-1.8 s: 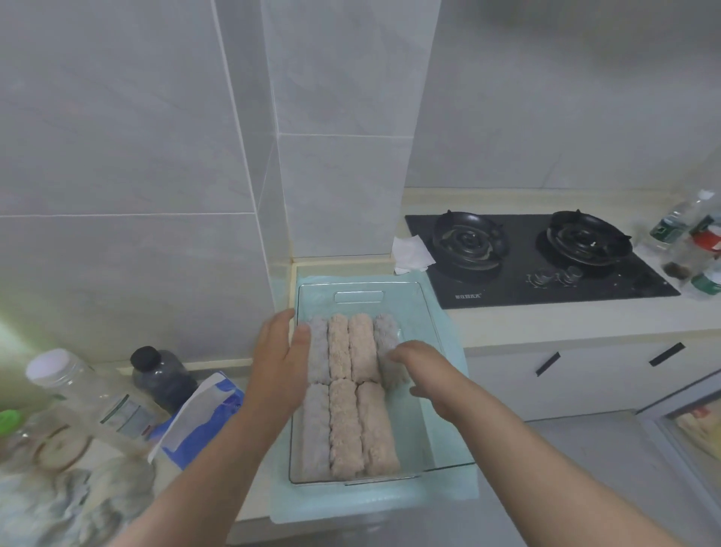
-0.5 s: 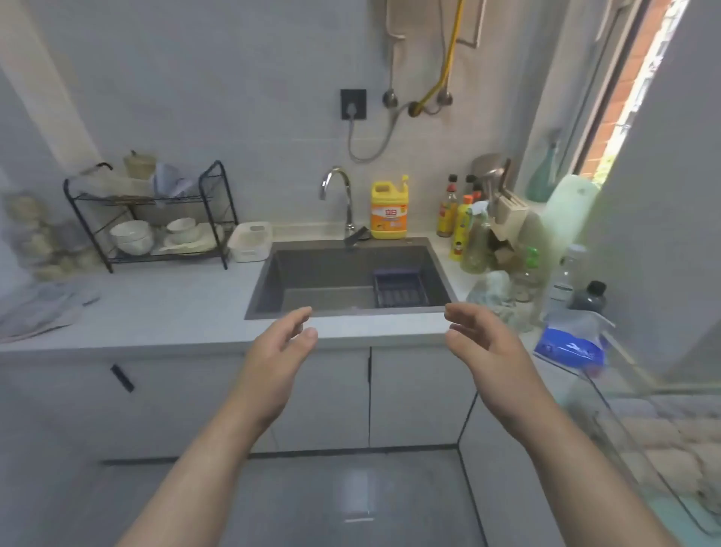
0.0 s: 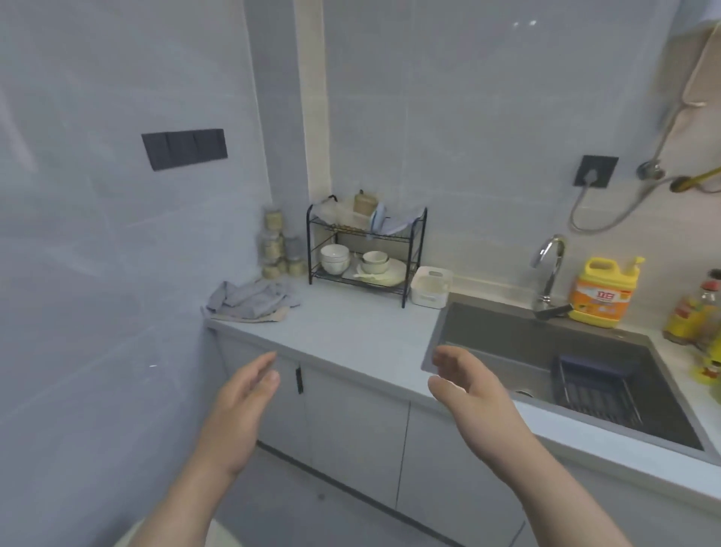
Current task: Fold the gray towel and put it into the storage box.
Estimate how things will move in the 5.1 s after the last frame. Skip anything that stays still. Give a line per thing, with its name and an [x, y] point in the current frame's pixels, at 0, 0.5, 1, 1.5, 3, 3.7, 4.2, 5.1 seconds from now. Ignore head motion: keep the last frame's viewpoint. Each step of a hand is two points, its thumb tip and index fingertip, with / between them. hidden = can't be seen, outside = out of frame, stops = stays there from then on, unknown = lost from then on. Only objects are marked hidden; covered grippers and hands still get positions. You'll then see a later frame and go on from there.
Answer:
gray textured towel: [248, 298] [248, 298] [248, 298] [248, 298] [258, 296] [293, 284] [317, 308] [327, 325]
left hand: [280, 371]/[279, 351] [242, 313]/[248, 302] [253, 263]/[253, 260] [242, 277]/[242, 275] [241, 289]/[236, 289] [275, 247]/[269, 251] [294, 292]/[296, 297] [310, 333]/[320, 315]
right hand: [431, 376]/[427, 346] [348, 313]/[345, 293] [320, 263]/[316, 253] [282, 262]/[279, 257] [286, 273]/[281, 267] [341, 258]/[334, 256] [355, 319]/[352, 316] [334, 332]/[356, 324]

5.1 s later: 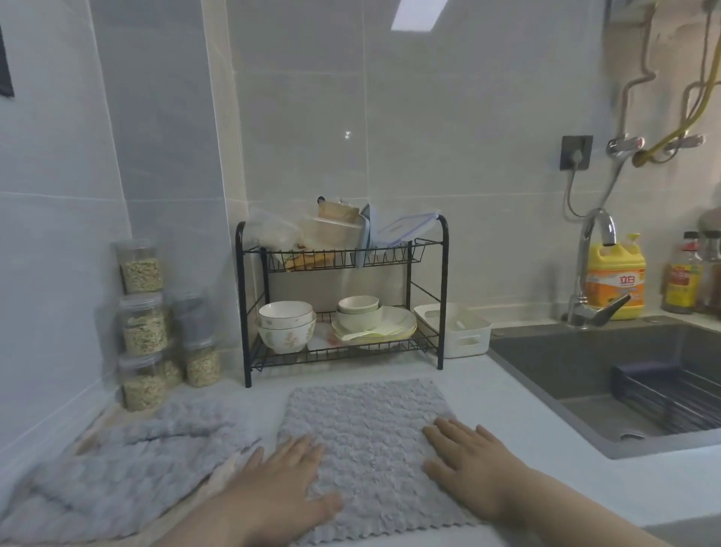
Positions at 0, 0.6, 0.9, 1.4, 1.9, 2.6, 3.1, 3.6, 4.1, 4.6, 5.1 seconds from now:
gray textured towel: [372, 451] [377, 461] [379, 453] [376, 476] [376, 480] [376, 477] [392, 464] [424, 463] [410, 468] [445, 448] [380, 476]
left hand: [349, 492]/[329, 437] [300, 393]/[303, 399] [292, 384]/[296, 385] [283, 504]/[285, 503] [278, 528]/[275, 532] [357, 499]/[338, 435] [367, 485]/[341, 420] [346, 463]/[336, 424] [369, 443]/[376, 419] [460, 483]/[448, 431] [333, 452]/[339, 460]
right hand: [419, 459]/[421, 421] [432, 381]/[429, 386] [452, 371]/[444, 375] [490, 486]/[478, 474] [507, 505]/[492, 489] [406, 472]/[414, 433] [456, 429]/[458, 426] [505, 411]/[511, 375] [428, 370]/[416, 341] [450, 366]/[442, 343] [354, 418]/[357, 388]

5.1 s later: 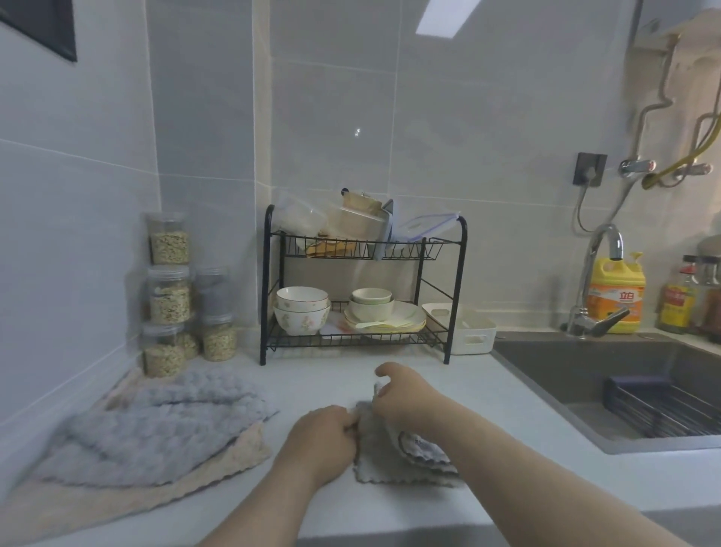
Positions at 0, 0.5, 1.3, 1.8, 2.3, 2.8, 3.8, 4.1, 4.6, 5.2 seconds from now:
gray textured towel: [394, 451] [402, 443] [408, 440] [396, 435] [388, 438] [402, 400] [414, 401] [413, 408] [410, 407] [414, 401]
left hand: [352, 426]/[355, 435] [355, 425]/[353, 437] [386, 407]/[360, 423] [361, 408]/[360, 407] [371, 401]/[368, 367] [385, 398]/[385, 382] [380, 388]/[390, 400] [386, 398]/[376, 405] [380, 399]/[385, 384] [388, 408]/[392, 391]
right hand: [374, 396]/[375, 370] [394, 393]/[385, 371] [430, 403]/[424, 388] [425, 419]/[420, 394] [417, 432]/[413, 400] [421, 411]/[426, 405] [444, 393]/[433, 381] [443, 396]/[432, 396] [435, 414]/[429, 401] [442, 414]/[433, 386]

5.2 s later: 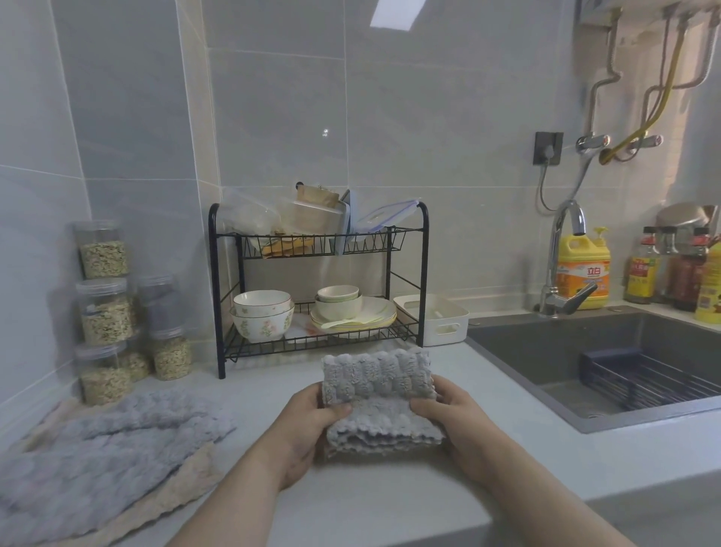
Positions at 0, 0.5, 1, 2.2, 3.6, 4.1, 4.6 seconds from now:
gray textured towel: [380, 401] [384, 410] [380, 414] [378, 388] [369, 394] [479, 219] outside
left hand: [352, 412]/[357, 393] [343, 408]/[350, 397] [365, 439]/[352, 376] [344, 407]/[344, 392] [336, 412]/[333, 392] [454, 205]/[454, 222] outside
right hand: [409, 412]/[400, 382] [422, 407]/[403, 391] [409, 429]/[406, 374] [410, 396]/[414, 396] [405, 401]/[400, 393] [525, 233]/[518, 242] outside

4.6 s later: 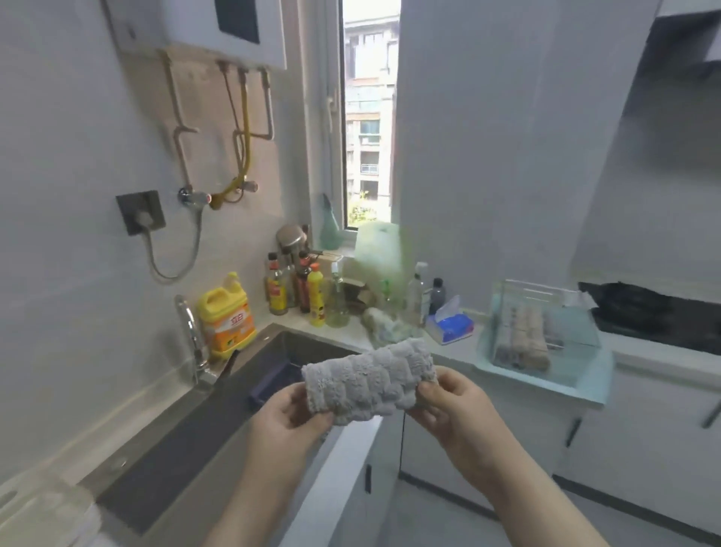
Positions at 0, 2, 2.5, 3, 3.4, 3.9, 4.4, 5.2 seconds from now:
gray textured towel: [368, 382] [555, 345] [554, 353] [554, 361] [553, 338] [553, 343] [561, 343] [561, 343]
right hand: [417, 389]/[404, 376] [566, 335]/[556, 333] unknown

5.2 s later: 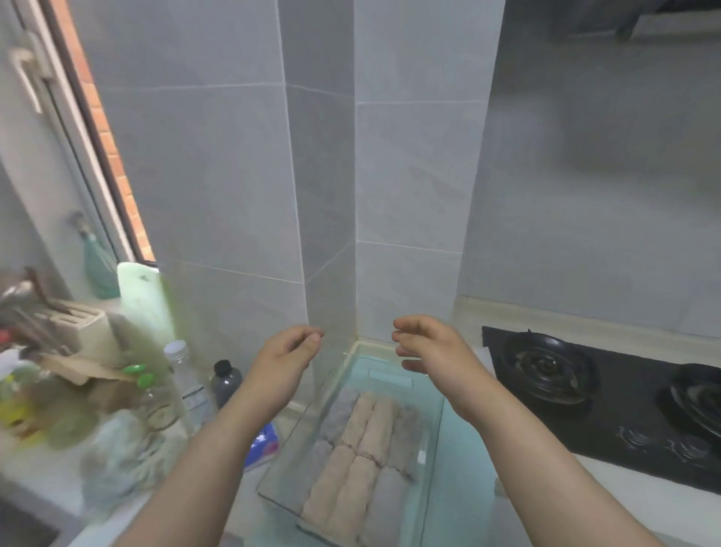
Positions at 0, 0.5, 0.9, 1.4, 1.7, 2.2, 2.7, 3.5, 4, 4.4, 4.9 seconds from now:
left hand: [316, 335]/[328, 332] outside unknown
right hand: [403, 336]/[392, 324] outside/[236, 546] unknown

